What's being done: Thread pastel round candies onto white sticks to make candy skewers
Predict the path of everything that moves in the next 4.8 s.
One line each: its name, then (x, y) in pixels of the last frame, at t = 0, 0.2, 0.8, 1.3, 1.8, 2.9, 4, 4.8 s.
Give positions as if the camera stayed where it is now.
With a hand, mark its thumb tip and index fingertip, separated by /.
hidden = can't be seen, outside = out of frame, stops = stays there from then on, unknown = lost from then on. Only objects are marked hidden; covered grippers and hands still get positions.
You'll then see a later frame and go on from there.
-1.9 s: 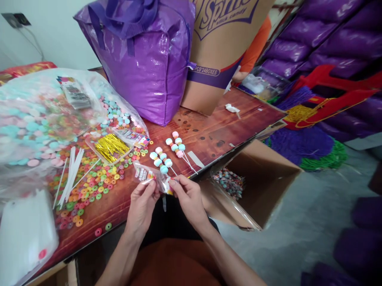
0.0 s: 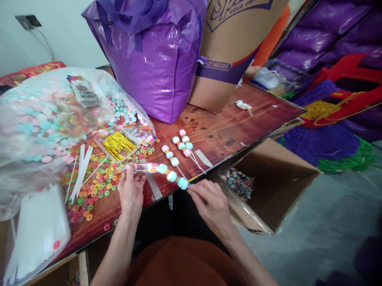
pastel candy skewer with blue ends: (172, 176) (170, 182) (164, 178) (162, 177) (151, 171) (116, 172) (100, 167) (134, 163)
clear printed candy wrapper: (142, 168) (144, 170) (147, 169) (146, 169) (147, 169) (113, 172) (96, 168) (131, 165)
left hand: (132, 162)/(132, 167) (136, 163)/(136, 167) (150, 166)/(150, 166) (151, 167)/(151, 167) (152, 167)/(152, 167) (121, 182)/(126, 178) (101, 180)/(104, 182) (130, 181)/(127, 182)
right hand: (191, 188)/(186, 190) (191, 189)/(185, 191) (185, 186)/(179, 191) (179, 187)/(175, 193) (177, 189)/(174, 197) (130, 180)/(136, 193) (125, 147)/(120, 142) (134, 181)/(137, 183)

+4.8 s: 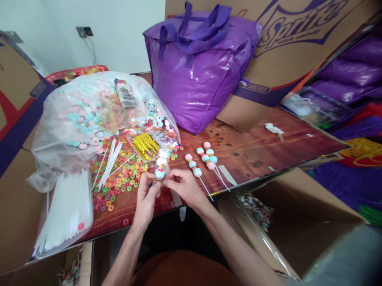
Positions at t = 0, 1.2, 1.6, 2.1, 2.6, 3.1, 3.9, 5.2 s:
pastel candy skewer with blue ends: (162, 164) (177, 165) (179, 165) (188, 167) (191, 172) (298, 208) hidden hidden
clear printed candy wrapper: (162, 166) (177, 167) (179, 167) (188, 168) (191, 174) (299, 206) hidden hidden
gold twist tie: (162, 180) (177, 183) (177, 181) (185, 185) (196, 189) hidden hidden hidden
left hand: (160, 181)/(156, 181) (178, 181)/(173, 182) (178, 181)/(174, 181) (183, 175)/(185, 179) (197, 187)/(197, 193) (182, 149)/(184, 144) (177, 147)/(176, 143) (184, 177)/(185, 180)
right hand: (163, 182)/(164, 184) (181, 181)/(183, 187) (185, 185)/(179, 184) (191, 182)/(187, 188) (207, 192)/(198, 197) (280, 203)/(265, 200) (205, 190)/(200, 190) (197, 172)/(197, 174)

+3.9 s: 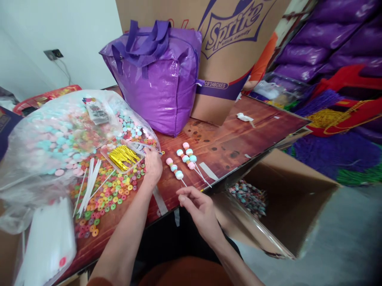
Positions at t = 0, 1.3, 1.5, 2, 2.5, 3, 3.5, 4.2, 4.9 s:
pastel candy skewer with pink tip: (174, 168) (174, 168) (174, 168) (174, 168) (174, 168) (174, 168) (178, 187) (173, 193) (172, 197)
clear printed candy wrapper: hidden (168, 175) (167, 186) (165, 190) (161, 188) (151, 183) (148, 181) (143, 184) (143, 186)
left hand: (157, 154)/(156, 150) (159, 186)/(163, 188) (162, 180)/(166, 179) (165, 185)/(165, 186) (158, 185)/(156, 188) (143, 177)/(143, 182) (138, 177)/(140, 178) (137, 177)/(139, 182) (135, 176)/(139, 182)
right hand: (180, 195)/(177, 196) (171, 178)/(173, 179) (171, 183)/(173, 187) (176, 186)/(181, 198) (179, 185)/(186, 200) (186, 182)/(185, 186) (201, 201)/(197, 204) (197, 204)/(194, 207) (196, 207)/(194, 211)

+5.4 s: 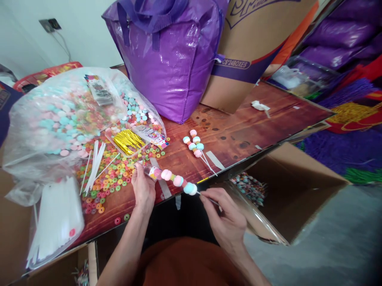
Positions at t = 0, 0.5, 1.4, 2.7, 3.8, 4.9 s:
pastel candy skewer with pink tip: (178, 181) (172, 183) (168, 170) (95, 173) (104, 164) (157, 164)
clear printed candy wrapper: (146, 171) (153, 170) (166, 168) (99, 174) (107, 165) (158, 165)
left hand: (138, 159)/(144, 167) (144, 163)/(149, 167) (172, 169)/(173, 169) (107, 183)/(110, 183) (111, 176)/(110, 178) (155, 176)/(155, 177)
right hand: (204, 197)/(201, 197) (198, 198)/(193, 198) (181, 185)/(177, 192) (133, 154)/(131, 160) (141, 138)/(139, 145) (159, 177)/(158, 179)

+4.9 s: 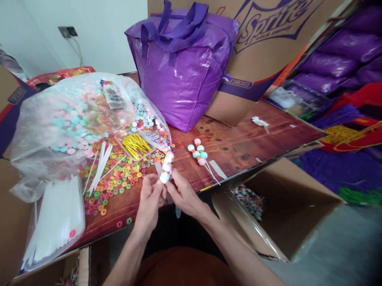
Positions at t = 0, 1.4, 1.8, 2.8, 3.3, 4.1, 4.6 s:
pastel candy skewer with pink tip: (167, 168) (192, 178) (229, 183) hidden hidden hidden hidden
clear printed candy wrapper: (167, 169) (192, 180) (228, 186) hidden hidden hidden hidden
clear printed candy wrapper: hidden hidden hidden hidden (159, 160) (153, 174) (162, 172)
clear printed candy wrapper: hidden hidden hidden hidden (161, 159) (171, 163) (173, 163)
gold twist tie: (165, 185) (199, 184) (228, 202) hidden hidden hidden hidden
left hand: (164, 180)/(162, 181) (182, 179)/(185, 188) (220, 200)/(217, 192) (156, 172)/(157, 172) (173, 161)/(170, 162) (161, 169)/(159, 169) (167, 175)/(163, 175)
right hand: (167, 181)/(166, 183) (200, 184)/(194, 188) (234, 208)/(226, 211) (170, 150)/(168, 151) (174, 171)/(170, 171) (180, 171)/(179, 168) (181, 178)/(179, 183)

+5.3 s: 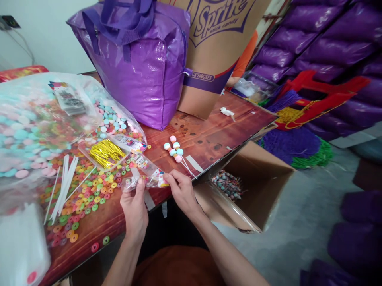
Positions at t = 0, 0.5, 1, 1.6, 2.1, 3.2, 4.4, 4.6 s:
pastel candy skewer with pink base: (173, 152) (173, 152) (158, 176) (158, 185) (156, 185) (148, 186) (151, 184) (150, 184)
clear printed candy wrapper: (144, 183) (133, 177) (122, 176) (123, 178) (128, 178) (130, 175) (133, 178) (134, 176)
left hand: (143, 178)/(139, 177) (129, 173)/(128, 176) (121, 172)/(121, 176) (119, 174)/(119, 176) (127, 174)/(127, 175) (134, 174)/(135, 174) (136, 175)/(139, 174) (138, 176)/(140, 174)
right hand: (165, 173)/(168, 185) (185, 163)/(184, 166) (179, 184)/(176, 187) (180, 189)/(178, 192) (179, 190)/(176, 194) (164, 197)/(165, 205) (173, 191)/(169, 197) (169, 193)/(164, 199)

